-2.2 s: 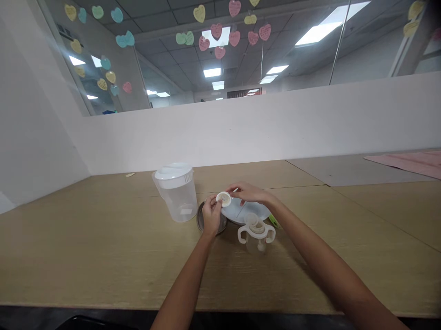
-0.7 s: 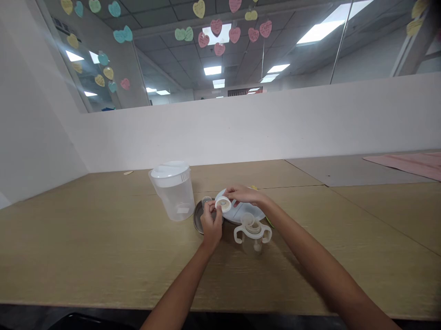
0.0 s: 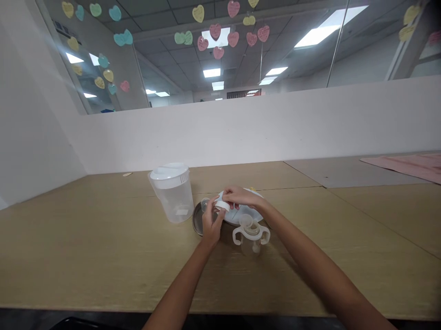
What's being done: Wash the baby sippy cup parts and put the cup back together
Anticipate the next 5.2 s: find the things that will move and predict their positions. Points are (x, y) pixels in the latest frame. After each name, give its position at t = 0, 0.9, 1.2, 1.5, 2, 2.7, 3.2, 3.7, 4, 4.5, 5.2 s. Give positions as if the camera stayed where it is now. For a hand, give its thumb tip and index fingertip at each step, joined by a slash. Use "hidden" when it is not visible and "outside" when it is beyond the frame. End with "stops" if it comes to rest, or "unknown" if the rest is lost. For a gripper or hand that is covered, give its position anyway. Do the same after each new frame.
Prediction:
white screw ring with spout: (222, 205) (224, 203) (227, 209) (244, 208) (250, 220) stops
left hand: (224, 208)/(220, 198) (230, 208)/(223, 200) (232, 212)/(224, 200) (247, 233)/(235, 204) (254, 237)/(241, 208) (256, 240)/(248, 218) (253, 238)/(246, 214) (254, 237)/(246, 218) (253, 238)/(243, 220) (252, 238)/(244, 214) (250, 239)/(240, 214)
right hand: (224, 201)/(225, 204) (226, 190)/(225, 190) (228, 198)/(227, 200) (243, 197)/(244, 201) (246, 216)/(250, 215) (247, 224)/(243, 210) (256, 224)/(255, 207) (261, 226)/(259, 221) (263, 230)/(260, 226) (254, 227)/(247, 218) (252, 226)/(250, 215)

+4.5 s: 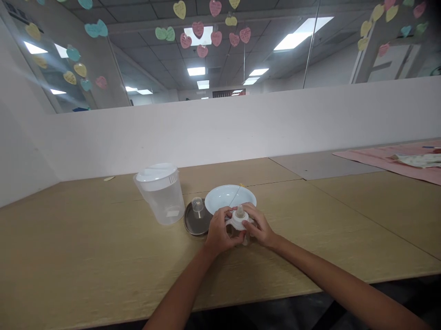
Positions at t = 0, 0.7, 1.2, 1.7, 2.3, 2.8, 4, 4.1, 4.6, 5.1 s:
clear dome cap: (197, 204) (197, 204) (197, 204) (199, 205) (200, 210) (231, 210) (240, 212) stops
left hand: (243, 233)/(234, 210) (242, 234)/(231, 210) (241, 234)/(232, 213) (203, 205)/(201, 197) (200, 213)/(198, 204) (232, 221)/(227, 206) (237, 224)/(236, 206) (237, 224)/(236, 206) (234, 222)/(222, 200) (246, 232)/(239, 218)
right hand: (244, 222)/(237, 214) (242, 221)/(240, 211) (240, 225)/(237, 213) (238, 228)/(235, 212) (238, 228)/(235, 211) (237, 227)/(236, 217) (243, 224)/(242, 203) (243, 224)/(243, 203) (244, 224)/(244, 200) (245, 222)/(241, 204)

